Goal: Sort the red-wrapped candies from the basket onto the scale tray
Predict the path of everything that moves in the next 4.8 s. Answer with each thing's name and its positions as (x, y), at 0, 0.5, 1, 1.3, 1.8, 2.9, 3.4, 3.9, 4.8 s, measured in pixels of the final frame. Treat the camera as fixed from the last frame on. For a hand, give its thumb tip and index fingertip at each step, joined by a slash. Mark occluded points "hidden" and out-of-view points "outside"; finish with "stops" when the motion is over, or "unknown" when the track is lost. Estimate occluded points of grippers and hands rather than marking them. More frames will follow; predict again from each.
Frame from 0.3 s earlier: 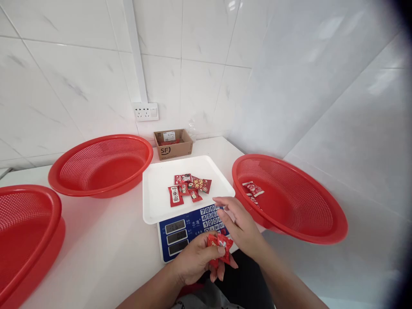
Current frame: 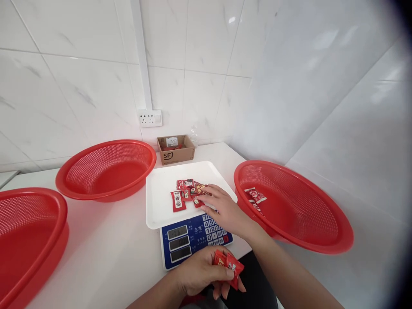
red plastic basket: (292, 206) (292, 206) (292, 206) (292, 206) (292, 206) (298, 204) (305, 203) (329, 202) (304, 209)
orange-red wrapped candy: (221, 260) (220, 259) (221, 261) (221, 259) (217, 256) (142, 232) (188, 247) (193, 248) hidden
small red candy with white label: (234, 268) (233, 268) (235, 268) (234, 266) (229, 262) (150, 250) hidden hidden hidden
dark red packet with yellow pattern: (201, 188) (200, 179) (198, 180) (199, 179) stops
red candy with white label: (178, 200) (177, 201) (182, 195) (182, 193) (188, 185) stops
red candy with white pattern: (185, 184) (181, 182) (178, 178) (177, 177) (186, 172) stops
left hand: (236, 274)/(236, 270) (236, 274)/(234, 268) (237, 276)/(235, 268) (235, 273)/(234, 267) (233, 271)/(234, 263) (151, 235)/(150, 230) (203, 251)/(198, 254) (208, 253)/(203, 253) (251, 268)/(253, 228)
right hand: (202, 206)/(195, 199) (183, 208)/(177, 194) (179, 202)/(174, 187) (177, 191)/(172, 180) (228, 197)/(219, 186) (282, 218)/(264, 223) (290, 231)/(279, 222) (298, 233)/(293, 221) (245, 266)/(221, 236)

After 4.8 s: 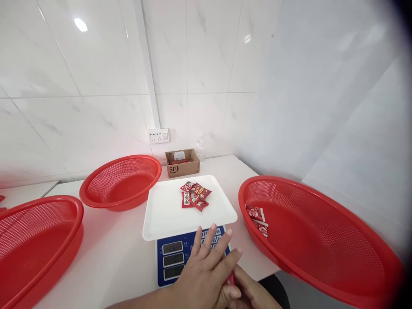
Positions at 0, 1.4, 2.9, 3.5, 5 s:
red plastic basket: (319, 240) (319, 240) (319, 240) (319, 240) (308, 217)
red candy with white label: (187, 199) (144, 173) (97, 194) stops
small red candy with white label: (202, 204) (202, 204) (154, 167) (134, 189) (134, 189)
left hand: (238, 298)/(241, 251) (145, 175)/(150, 174) (156, 170)/(158, 165) (123, 200)/(123, 190) (126, 208)/(126, 195)
right hand: (228, 292)/(212, 256) (277, 245)/(272, 227) (274, 241)/(266, 225) (254, 224)/(250, 209) (324, 250)/(325, 251)

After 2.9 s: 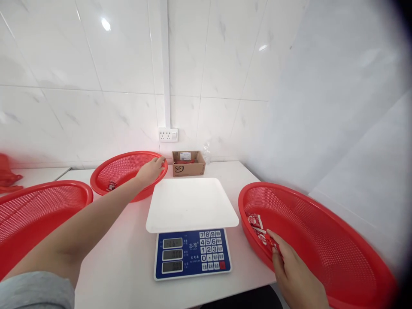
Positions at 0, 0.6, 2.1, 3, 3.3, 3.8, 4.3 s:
red plastic basket: (315, 245) (315, 245) (312, 229) (232, 156) (216, 155) (259, 148) (323, 220)
large red and white candy packet: hidden hidden hidden (234, 179) (205, 193) (195, 202) (195, 202)
large red and white candy packet: hidden hidden hidden (222, 169) (198, 182) (191, 184) (191, 184)
small red candy with yellow print: hidden hidden hidden (244, 188) (211, 198) (203, 215) (203, 215)
small dark red candy: hidden hidden hidden (220, 182) (192, 189) (180, 192) (180, 192)
small red candy with white label: (162, 163) (141, 182) stops
left hand: (164, 167)/(166, 162) (133, 191)/(133, 181) (133, 198)/(133, 187) (128, 198)/(128, 193) (129, 198)/(129, 193) (130, 199)/(131, 194) (131, 198)/(134, 194)
right hand: (274, 248)/(267, 232) (256, 229)/(253, 215) (325, 264)/(327, 264) (239, 209)/(243, 222) (232, 206)/(235, 216) (261, 210)/(271, 235) (322, 249)/(312, 250)

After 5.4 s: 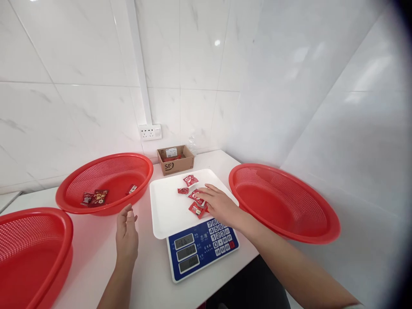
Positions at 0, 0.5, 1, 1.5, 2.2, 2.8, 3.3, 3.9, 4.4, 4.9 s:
large red and white candy packet: (198, 197) (207, 192) (207, 213) (204, 208) (202, 218) (200, 213) (198, 213) (198, 208) (201, 212) (161, 187)
left hand: (130, 212)/(131, 205) (143, 217)/(144, 209) (203, 207)/(203, 217) (202, 210)/(202, 211) (200, 210)/(202, 214) (195, 207)/(198, 199) (193, 206)/(194, 197) (190, 202)/(192, 195) (202, 216)/(200, 202) (165, 188)/(157, 177)
right hand: (208, 202)/(195, 196) (213, 186)/(207, 187) (215, 210)/(207, 211) (209, 209)/(205, 212) (203, 214)/(202, 224) (210, 206)/(209, 222) (208, 208)/(208, 227) (212, 205)/(210, 224) (206, 209)/(206, 219) (206, 194)/(197, 188)

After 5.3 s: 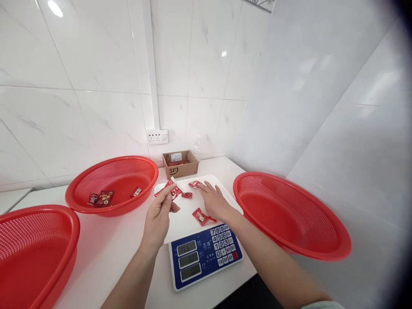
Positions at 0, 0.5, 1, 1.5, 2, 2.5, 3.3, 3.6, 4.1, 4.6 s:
large red and white candy packet: (169, 191) (179, 197) (192, 210) (194, 208) (194, 207) (194, 207) (191, 207) (192, 202) stops
large red and white candy packet: (195, 185) (199, 201) (208, 214) (206, 219) (207, 220) (208, 220) (204, 213) (204, 219) (203, 211) (203, 211)
left hand: (171, 194)/(172, 184) (192, 203)/(192, 194) (205, 217)/(207, 220) (204, 214)/(202, 227) (202, 210)/(199, 228) (200, 212)/(201, 229) (204, 212)/(208, 220) (202, 211)/(200, 220) (199, 208)/(200, 217) (201, 208)/(204, 214)
right hand: (209, 202)/(195, 189) (219, 208)/(209, 199) (210, 211)/(208, 216) (212, 211)/(211, 222) (213, 209)/(218, 225) (216, 207)/(217, 224) (210, 210)/(207, 219) (205, 218)/(206, 224) (202, 218)/(196, 216) (207, 213)/(202, 215)

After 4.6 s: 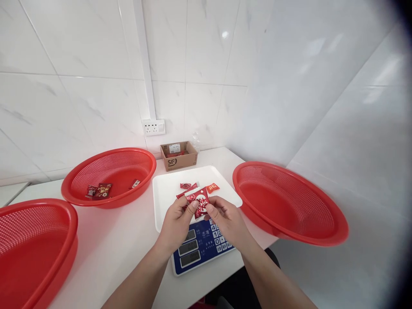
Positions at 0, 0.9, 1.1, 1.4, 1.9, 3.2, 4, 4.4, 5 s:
small red candy with white label: hidden hidden hidden hidden hidden hidden (199, 206) (192, 202) (182, 198)
large red and white candy packet: (187, 192) (193, 195) (192, 194) (191, 193) (195, 194) (197, 200) (158, 173) stops
large red and white candy packet: (200, 203) (204, 211) (204, 210) (202, 208) (200, 205) (204, 211) (164, 184) (166, 184) (168, 185)
left hand: (199, 199)/(202, 205) (203, 203)/(205, 209) (200, 201)/(203, 207) (196, 199)/(199, 208) (205, 205)/(210, 203) (212, 215)/(216, 208) (162, 183)/(161, 179) (166, 184)/(163, 176) (167, 184)/(165, 175)
right hand: (205, 204)/(200, 205) (211, 202)/(212, 213) (211, 201)/(209, 213) (209, 201)/(209, 211) (210, 203)/(221, 218) (210, 205)/(218, 221) (206, 206)/(203, 197) (198, 205)/(193, 200) (209, 203)/(203, 204)

